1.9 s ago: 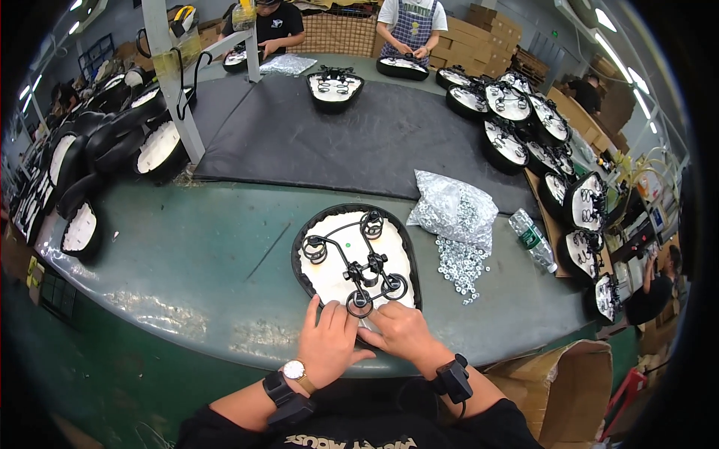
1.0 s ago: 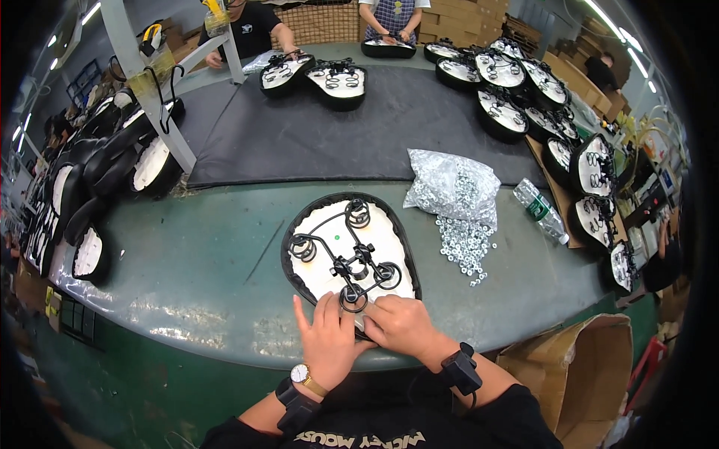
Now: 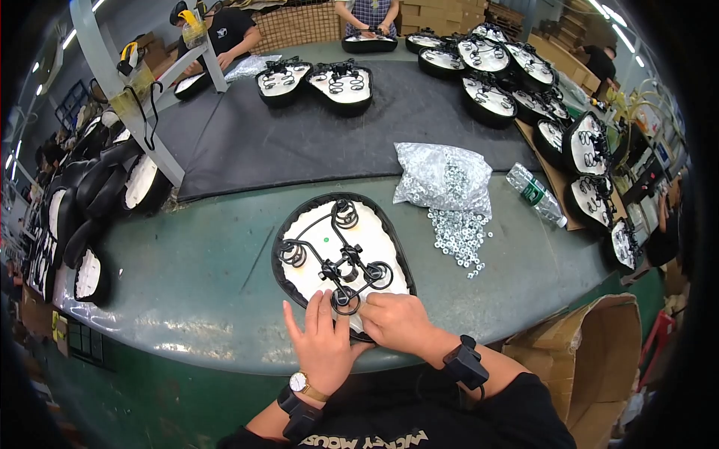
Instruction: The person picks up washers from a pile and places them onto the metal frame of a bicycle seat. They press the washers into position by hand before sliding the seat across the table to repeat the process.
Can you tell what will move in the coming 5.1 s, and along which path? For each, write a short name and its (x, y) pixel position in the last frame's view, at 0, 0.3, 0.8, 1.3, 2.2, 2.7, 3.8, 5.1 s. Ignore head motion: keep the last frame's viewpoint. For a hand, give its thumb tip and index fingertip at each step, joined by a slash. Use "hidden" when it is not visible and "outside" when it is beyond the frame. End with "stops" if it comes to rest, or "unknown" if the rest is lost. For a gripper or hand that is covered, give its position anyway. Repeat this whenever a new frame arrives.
black bicycle seat with white underside and spring frame: (342, 256) (341, 258) (340, 258) (341, 258) (336, 269) (355, 289) (342, 258) (341, 257)
small silver washer: hidden hidden hidden hidden hidden (442, 259) (354, 289) hidden
left hand: (367, 343)/(345, 300) (366, 343)/(346, 303) (366, 341)/(345, 300) (374, 340)/(345, 299) (299, 324)/(294, 317) (343, 362)/(328, 349) (320, 331)/(324, 316) (352, 325)/(349, 304)
right hand: (367, 317)/(357, 308) (366, 315)/(356, 305) (363, 317)/(355, 304) (366, 318)/(354, 304) (419, 281)/(417, 268) (439, 264)/(441, 264) (360, 296)/(355, 288) (364, 292)/(358, 286)

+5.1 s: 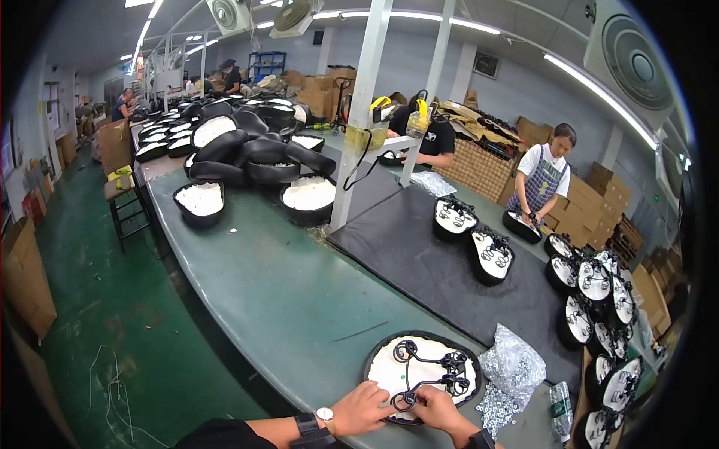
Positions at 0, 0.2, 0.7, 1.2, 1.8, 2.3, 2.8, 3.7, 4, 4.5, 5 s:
small silver washer: hidden hidden (410, 400) hidden hidden hidden hidden hidden hidden (390, 413) (409, 406)
left hand: (384, 420)/(400, 405) (381, 425)/(394, 410) (377, 423)/(393, 408) (378, 422)/(394, 405) (389, 428)/(397, 402) (388, 425)/(395, 402) (388, 426)/(399, 403) (384, 409)/(381, 408) (380, 411)/(375, 410) (386, 415)/(382, 414) (380, 421)/(392, 401)
right hand: (411, 405)/(409, 399) (412, 405)/(414, 402) (409, 409)/(406, 400) (402, 428)/(412, 407) (399, 431)/(407, 411) (392, 434)/(406, 404) (392, 436)/(408, 409) (395, 424)/(393, 417) (388, 428)/(387, 416) (390, 418)/(395, 414) (410, 406)/(413, 401)

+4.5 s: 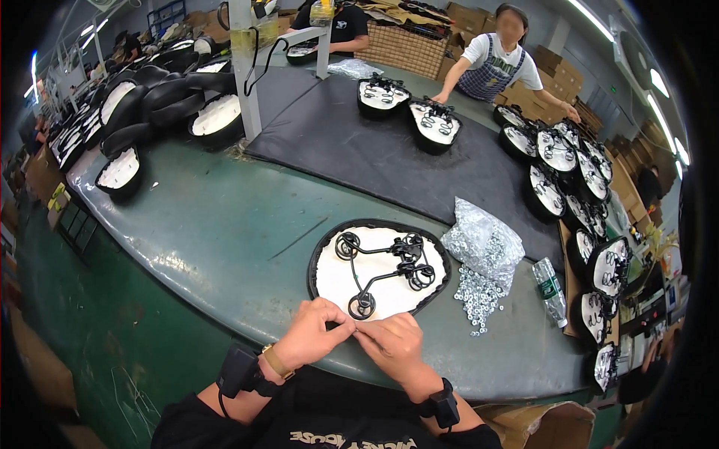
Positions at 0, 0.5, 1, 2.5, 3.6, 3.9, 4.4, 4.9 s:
black bicycle seat with white underside and spring frame: (377, 271) (375, 269) (375, 270) (373, 272) (370, 276) (403, 283) stops
small silver washer: (355, 326) (376, 310) hidden hidden hidden hidden hidden hidden
small silver washer: hidden hidden hidden hidden hidden hidden (480, 306) (409, 357)
left hand: (351, 329)/(348, 328) (350, 336)/(353, 311) (352, 337)/(362, 315) (358, 341)/(353, 312) (309, 322)/(315, 315) (411, 356)/(408, 346) (401, 345)/(404, 334) (378, 361)/(383, 354)
right hand: (356, 332)/(358, 326) (378, 311)/(379, 305) (377, 312)/(377, 305) (368, 342)/(370, 317) (451, 313)/(455, 306) (458, 312)/(464, 309) (471, 304)/(474, 304) (405, 359)/(411, 350)

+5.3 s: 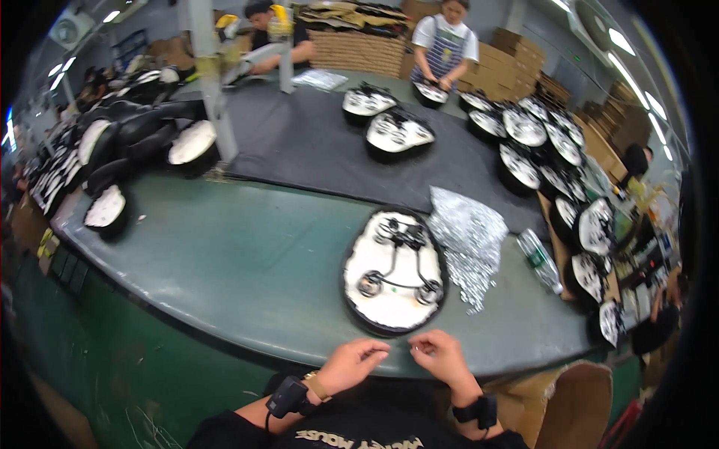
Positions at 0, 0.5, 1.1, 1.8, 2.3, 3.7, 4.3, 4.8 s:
small silver washer: (413, 347) (382, 335) (379, 294) hidden hidden hidden hidden hidden
left hand: (386, 355)/(388, 348) (377, 341)/(374, 335) (362, 298)/(361, 291) (369, 292)/(369, 285) (375, 299)/(373, 284) (362, 309)/(361, 280) (362, 312)/(362, 290) (356, 311)/(355, 291)
right hand: (411, 350)/(412, 342) (384, 334)/(387, 324) (386, 303)/(386, 300) (385, 307)/(388, 301) (389, 305)/(385, 296) (381, 310)/(381, 301) (380, 310)/(382, 303) (376, 313)/(376, 301)

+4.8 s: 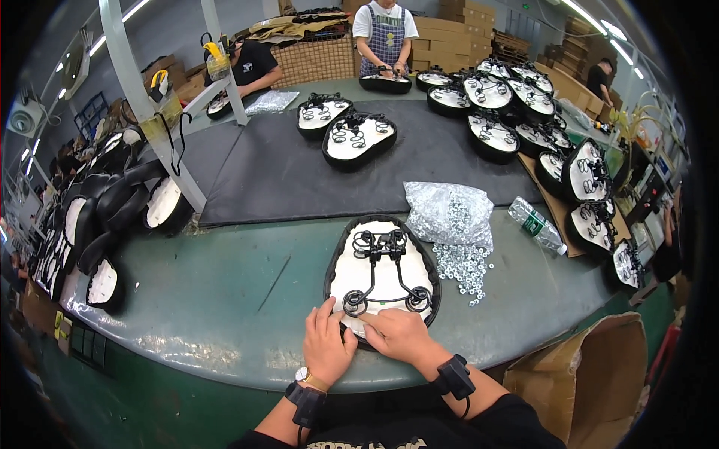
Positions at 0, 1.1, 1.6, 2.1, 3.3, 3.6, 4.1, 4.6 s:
black bicycle seat with white underside and spring frame: (381, 278) (396, 293) (609, 362) hidden hidden hidden hidden hidden
black bicycle seat with white underside and spring frame: (358, 140) (358, 140) (358, 140) (358, 140) (373, 296) (350, 347) (348, 336) (375, 301)
left hand: (347, 330)/(341, 312) (346, 321)/(339, 292) (420, 348)/(429, 336) (384, 322)/(388, 311) (266, 284)/(266, 279) (287, 323)/(302, 312) (290, 337)/(290, 321) (342, 353)/(324, 328)
right hand: (366, 329)/(364, 317) (425, 333)/(439, 303) (608, 393)/(608, 394) (604, 331)/(607, 322) (440, 274)/(428, 267) (382, 255)/(374, 251) (439, 290)/(439, 274) (443, 297)/(444, 296)

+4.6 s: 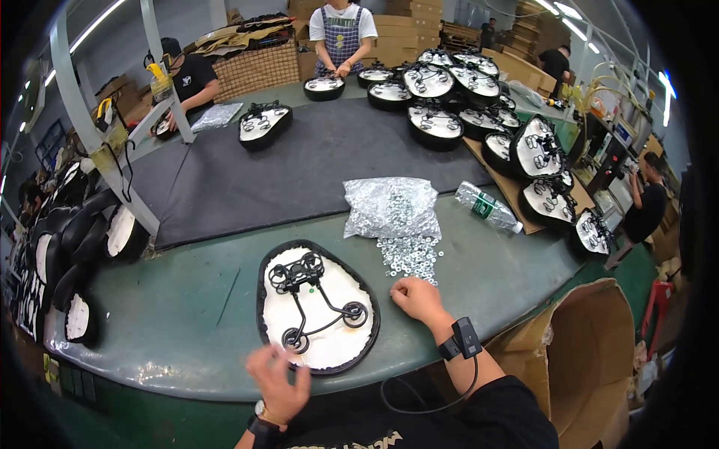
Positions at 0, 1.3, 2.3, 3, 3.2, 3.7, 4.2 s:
black bicycle seat with white underside and spring frame: (317, 308) (306, 291) stops
small silver washer: (398, 291) (353, 307) hidden hidden hidden hidden hidden
left hand: (295, 362)/(271, 340) (360, 347)/(343, 307) (362, 344)/(345, 307) (360, 341)/(343, 304) (358, 342)/(342, 306) (354, 340)/(338, 303) (352, 339)/(338, 300)
right hand: (392, 293)/(393, 292) (355, 312)/(355, 303) (349, 308)/(353, 299) (353, 334)/(348, 308) (354, 334)/(350, 310) (353, 339)/(346, 313) (348, 339)/(347, 310)

